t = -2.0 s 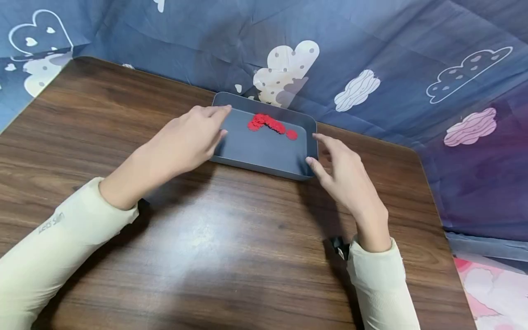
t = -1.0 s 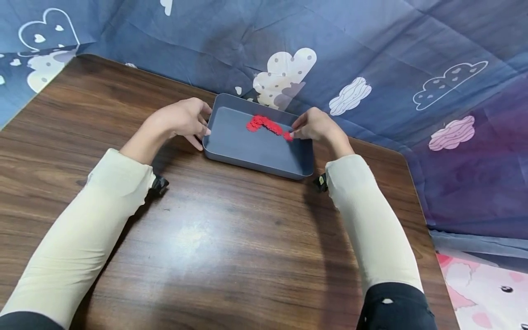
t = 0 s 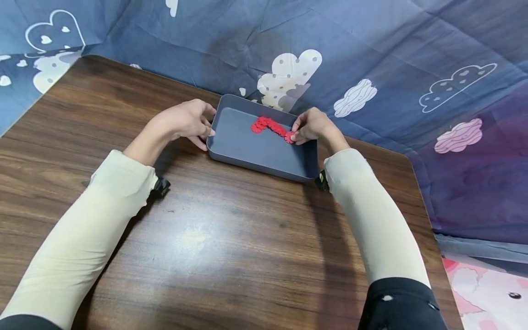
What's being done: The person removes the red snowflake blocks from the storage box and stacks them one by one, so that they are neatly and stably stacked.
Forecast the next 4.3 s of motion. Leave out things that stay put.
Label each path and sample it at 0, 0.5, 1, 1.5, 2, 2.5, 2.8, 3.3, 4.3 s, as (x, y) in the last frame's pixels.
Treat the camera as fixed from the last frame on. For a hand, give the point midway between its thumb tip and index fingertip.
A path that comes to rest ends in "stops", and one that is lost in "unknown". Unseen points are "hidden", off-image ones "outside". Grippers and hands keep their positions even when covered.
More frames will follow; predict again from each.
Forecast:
red snowflake block: (290, 138) (312, 132) (335, 149) (329, 158) stops
red snowflake block: hidden (283, 132) (283, 132) (283, 132) (283, 132) (283, 132) (283, 132) (280, 136) (297, 125)
right hand: (301, 135) (322, 131) (346, 149) (340, 157) (337, 144) (307, 127) (290, 128) (287, 135) (307, 125)

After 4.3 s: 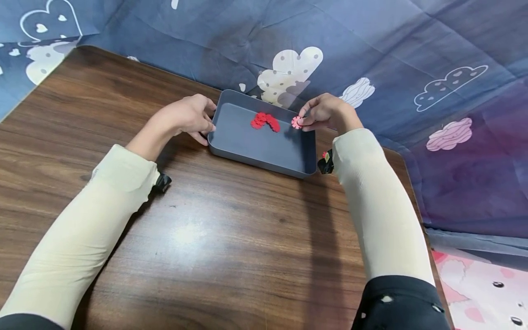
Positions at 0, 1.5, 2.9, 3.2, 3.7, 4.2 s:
red snowflake block: (297, 122) (329, 154) stops
right hand: (307, 122) (341, 154) (334, 132) (315, 124) (287, 125) (281, 126)

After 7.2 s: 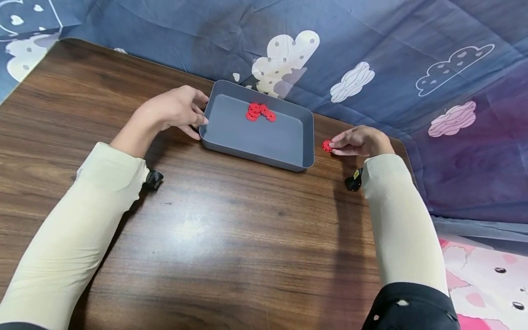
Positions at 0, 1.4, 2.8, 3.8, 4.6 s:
red snowflake block: (271, 117) (271, 117) (270, 124) (273, 125) (295, 118)
right hand: (340, 144) (328, 122) (276, 123) (281, 124) (304, 116)

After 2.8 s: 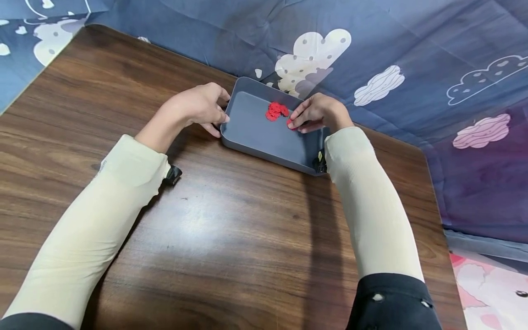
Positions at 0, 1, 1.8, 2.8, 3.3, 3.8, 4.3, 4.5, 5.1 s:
red snowflake block: (291, 124) (294, 125) (319, 119) (359, 133) (353, 145) (348, 149) stops
right hand: (297, 123) (302, 124) (327, 118) (368, 132) (363, 145) (360, 149) (358, 148) (357, 143) (337, 118)

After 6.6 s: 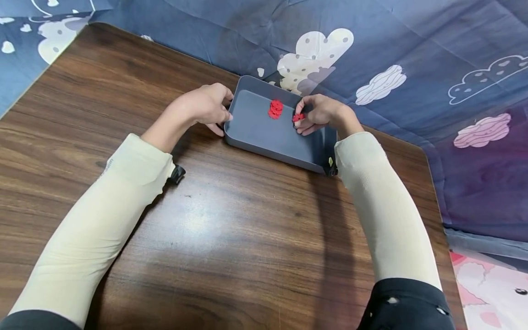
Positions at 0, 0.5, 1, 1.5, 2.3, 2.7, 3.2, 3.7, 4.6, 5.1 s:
red snowflake block: (298, 117) (301, 117) (303, 118) (314, 115) (355, 125) (356, 139) (349, 147) stops
right hand: (303, 121) (308, 119) (310, 119) (323, 115) (363, 124) (363, 139) (359, 145) (361, 139) (300, 115) (290, 112)

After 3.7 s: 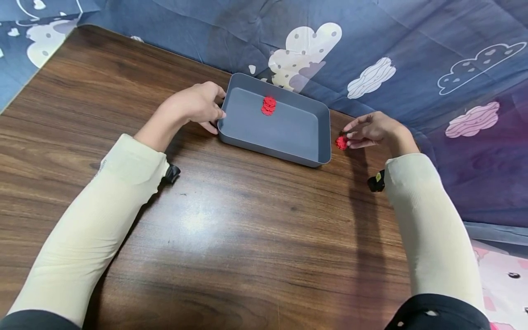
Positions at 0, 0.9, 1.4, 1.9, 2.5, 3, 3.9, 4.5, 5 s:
red snowflake block: hidden hidden hidden (277, 113) (281, 118) (283, 119) (307, 114) (328, 117) (343, 127)
right hand: (353, 133) (292, 111) (283, 108) (287, 115) (288, 118) (291, 120) (315, 113) (336, 116) (353, 126)

